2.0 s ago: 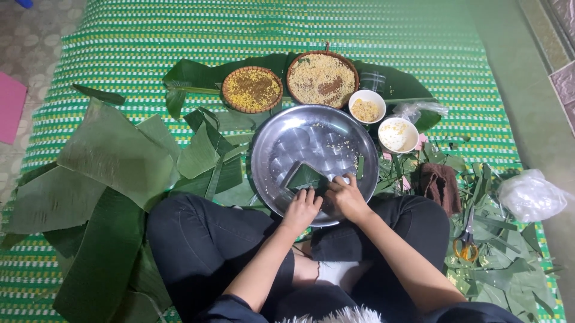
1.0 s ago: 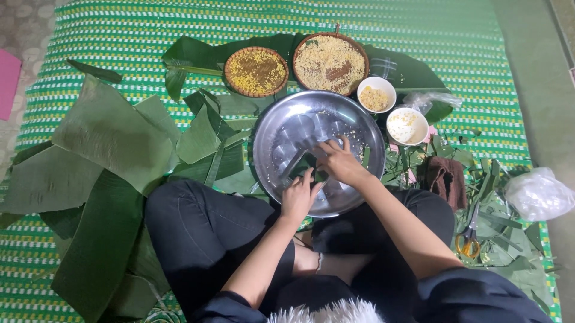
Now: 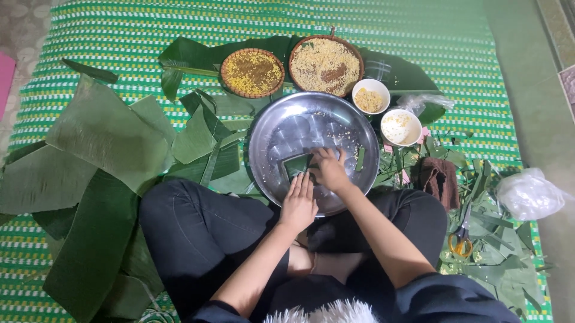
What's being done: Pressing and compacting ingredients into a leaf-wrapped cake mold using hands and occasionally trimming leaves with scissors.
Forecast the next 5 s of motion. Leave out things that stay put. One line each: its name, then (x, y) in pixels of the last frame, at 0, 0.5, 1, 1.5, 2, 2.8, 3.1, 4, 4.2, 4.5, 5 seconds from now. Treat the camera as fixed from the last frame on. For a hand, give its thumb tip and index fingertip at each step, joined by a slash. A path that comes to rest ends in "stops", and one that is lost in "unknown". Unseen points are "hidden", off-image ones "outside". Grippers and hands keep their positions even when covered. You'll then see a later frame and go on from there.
left hand: (315, 201)/(310, 180) (309, 194)/(312, 184) (309, 181)/(305, 174) (307, 180)/(306, 177) (311, 187)/(312, 174) (305, 189)/(308, 172) (304, 189)/(307, 171) (302, 187)/(306, 177) (301, 188)/(302, 166) (302, 184)/(303, 169) (302, 182)/(306, 175)
right hand: (311, 171)/(313, 166) (312, 179)/(309, 175) (316, 181)/(312, 175) (307, 211)/(310, 182) (304, 205)/(306, 180) (314, 201)/(314, 179) (316, 197)/(314, 180) (310, 193)/(312, 177) (309, 195)/(312, 178) (318, 174)/(319, 172) (312, 175)/(319, 167)

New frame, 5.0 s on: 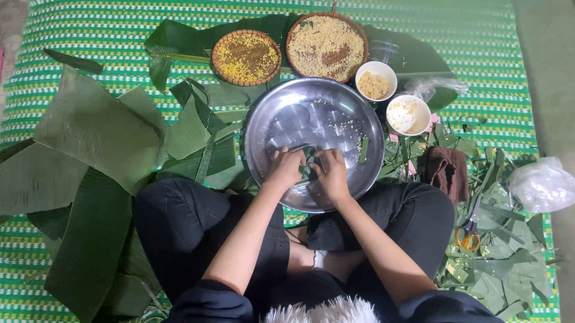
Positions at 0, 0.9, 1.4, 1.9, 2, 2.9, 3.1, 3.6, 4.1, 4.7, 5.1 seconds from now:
left hand: (298, 174)/(302, 165) (299, 176)/(297, 160) (300, 177)/(299, 160) (302, 177)/(301, 162) (302, 176)/(301, 162) (303, 175)/(300, 160) (304, 176)/(300, 159) (307, 181)/(292, 153) (304, 174)/(296, 154) (306, 172)/(301, 156) (304, 169)/(303, 155)
right hand: (309, 166)/(316, 158) (311, 175)/(308, 155) (310, 179)/(304, 150) (314, 176)/(310, 144) (315, 175)/(306, 145) (320, 168)/(324, 149) (310, 167)/(311, 160) (308, 163)/(311, 158) (312, 164)/(305, 160) (310, 174)/(317, 173) (315, 176)/(323, 170)

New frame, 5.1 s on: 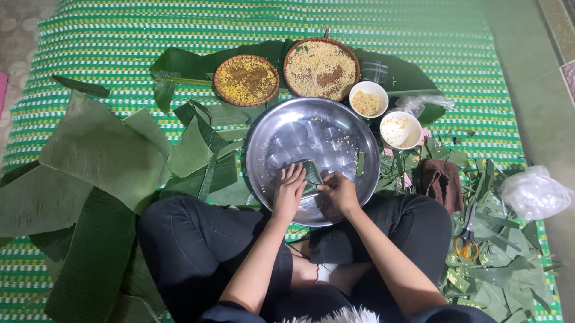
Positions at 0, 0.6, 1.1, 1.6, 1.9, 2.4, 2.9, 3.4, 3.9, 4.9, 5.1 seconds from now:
right hand: (318, 189)/(325, 183) (300, 195)/(310, 169) (325, 190)/(325, 187) (314, 190)/(317, 186) (307, 185)/(311, 186) (306, 183)/(327, 161) (309, 188)/(324, 175) (317, 189)/(332, 179) (311, 185)/(329, 173) (289, 207)/(309, 174) (291, 206)/(308, 173)

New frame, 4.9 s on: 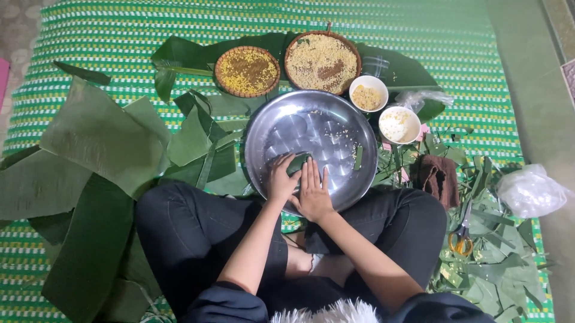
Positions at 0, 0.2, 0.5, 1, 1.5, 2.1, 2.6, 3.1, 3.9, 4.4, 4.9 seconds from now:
square mold with leaf-wrapped cake: (297, 171) (298, 170) (298, 171) (297, 171) (297, 170) (298, 172) (299, 169) (299, 172) (304, 166) (314, 169) (320, 172)
left hand: (302, 173)/(295, 155) (301, 172)/(295, 154) (294, 173)/(297, 157) (299, 177)/(302, 159) (300, 175)/(300, 158) (302, 176)/(302, 159) (303, 172)/(302, 161) (299, 169)/(303, 159) (311, 188)/(307, 169) (317, 187)/(314, 170) (311, 184)/(309, 166)
right hand: (286, 197)/(306, 165) (288, 197)/(306, 164) (290, 192)/(305, 162) (306, 191)/(304, 156) (312, 180)/(315, 177) (303, 175)/(306, 173) (288, 195)/(307, 171) (288, 183)/(303, 159) (421, 183)/(415, 154) (545, 251)/(542, 242) (511, 210)/(509, 208)

